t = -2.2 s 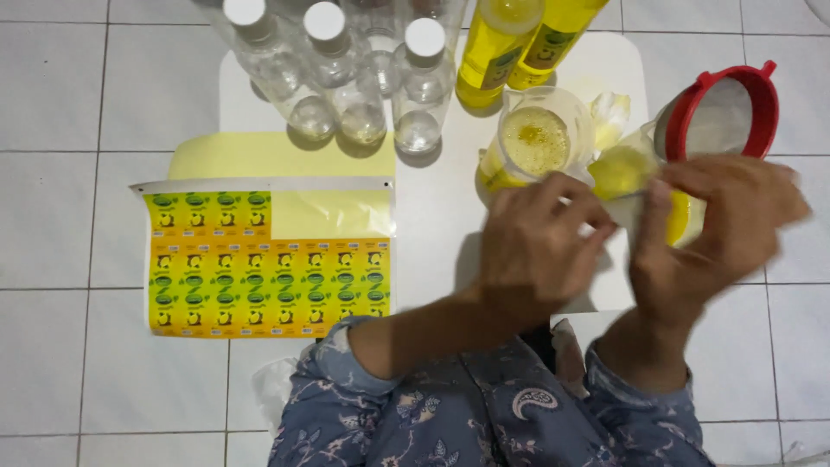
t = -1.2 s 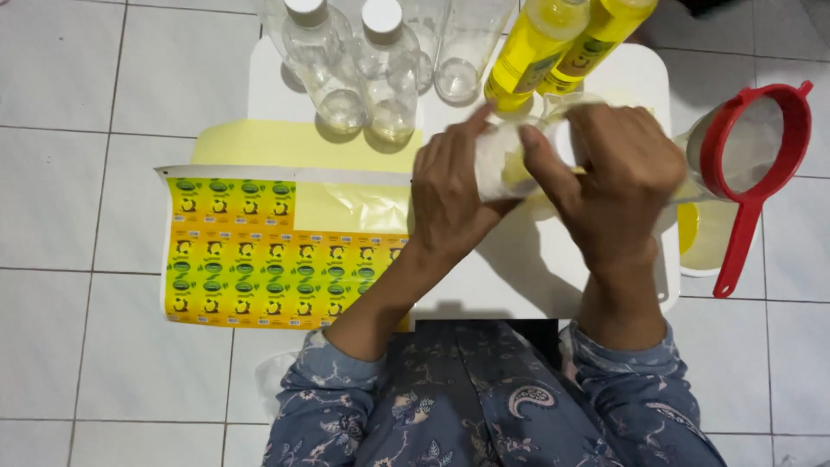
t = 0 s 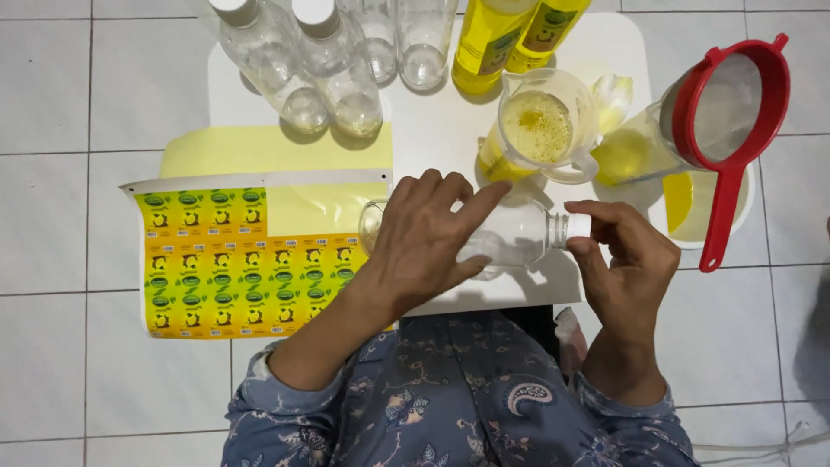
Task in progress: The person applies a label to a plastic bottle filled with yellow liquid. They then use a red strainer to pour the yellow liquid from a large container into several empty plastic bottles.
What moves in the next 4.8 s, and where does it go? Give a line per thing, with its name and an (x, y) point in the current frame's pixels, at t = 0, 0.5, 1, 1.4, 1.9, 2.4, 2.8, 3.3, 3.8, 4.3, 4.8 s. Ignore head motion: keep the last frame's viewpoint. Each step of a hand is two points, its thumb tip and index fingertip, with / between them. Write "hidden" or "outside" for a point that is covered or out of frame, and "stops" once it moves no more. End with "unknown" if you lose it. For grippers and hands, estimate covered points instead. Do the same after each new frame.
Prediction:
clear empty plastic bottle: (464, 231) (449, 246) (459, 234) (450, 240) (448, 235) (442, 219) (444, 239) (442, 223) (422, 235) (416, 236) (449, 221)
white bottle cap: (578, 227) (543, 252) (565, 233) (554, 247) (556, 239) (548, 221) (538, 250) (541, 220) (509, 239) (557, 229) (549, 215)
left hand: (477, 257)/(507, 180) (450, 285)/(483, 211) (470, 257)/(501, 182) (460, 274)/(493, 196) (458, 273)/(491, 193) (454, 236)/(489, 174) (440, 278)/(480, 202) (455, 254)/(480, 174) (431, 269)/(459, 191) (423, 283)/(446, 194) (461, 248)/(484, 179)
right hand: (565, 240)/(572, 206) (530, 258)/(532, 235) (565, 250)/(559, 211) (536, 257)/(542, 225) (537, 257)/(554, 225) (539, 237)/(541, 209) (521, 265)/(529, 222) (543, 242)/(545, 204) (510, 243)/(506, 220) (547, 237)/(559, 225) (535, 225)/(549, 226)

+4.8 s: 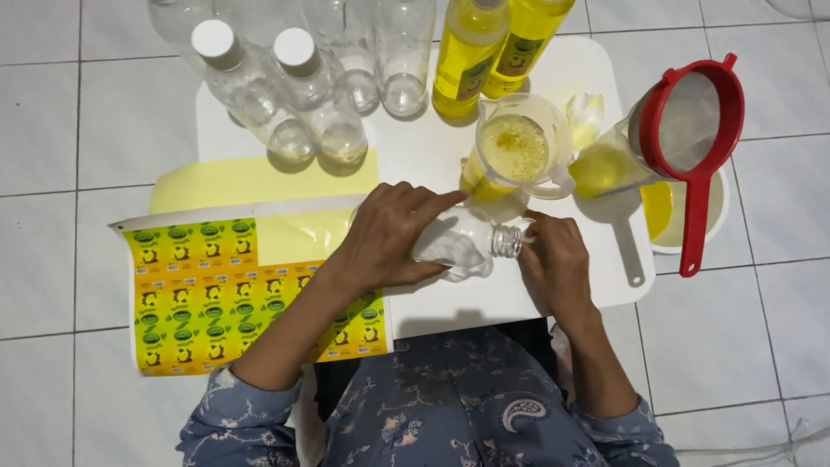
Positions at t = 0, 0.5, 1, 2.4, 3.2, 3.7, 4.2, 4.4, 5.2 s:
clear empty plastic bottle: (432, 236) (433, 240) (431, 238) (394, 186) (390, 196) (392, 187) stops
clear plastic measuring jug: (514, 149) (514, 149) (514, 149) (542, 143) (578, 89) (556, 101) (536, 105) (536, 104) (534, 110)
left hand: (445, 262)/(463, 194) (444, 261)/(469, 201) (443, 257)/(466, 194) (426, 198)/(378, 143) (408, 217)/(374, 141) (414, 211)/(375, 141) stops
right hand: (516, 237)/(529, 237) (581, 217)/(601, 229) (613, 210)/(617, 209) (613, 124)/(613, 131) (692, 24)/(671, 37) (640, 40)/(637, 46) (634, 34)/(629, 45) (640, 31)/(637, 36) (636, 26)/(630, 38)

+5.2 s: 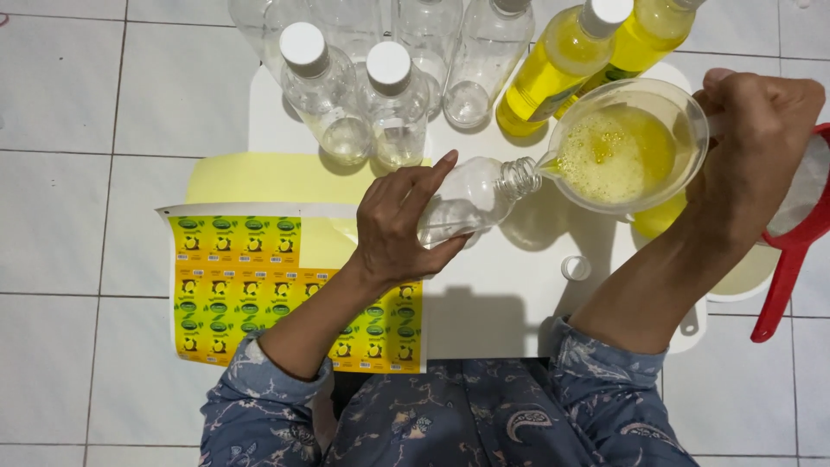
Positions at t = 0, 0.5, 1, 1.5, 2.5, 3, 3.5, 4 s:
right hand: (730, 77)/(720, 88) (716, 96)/(718, 100) (715, 95)/(717, 95) (724, 89)/(729, 89) (712, 79)/(715, 99) (710, 79)/(710, 95) (704, 85)/(727, 89) (706, 86)/(721, 93)

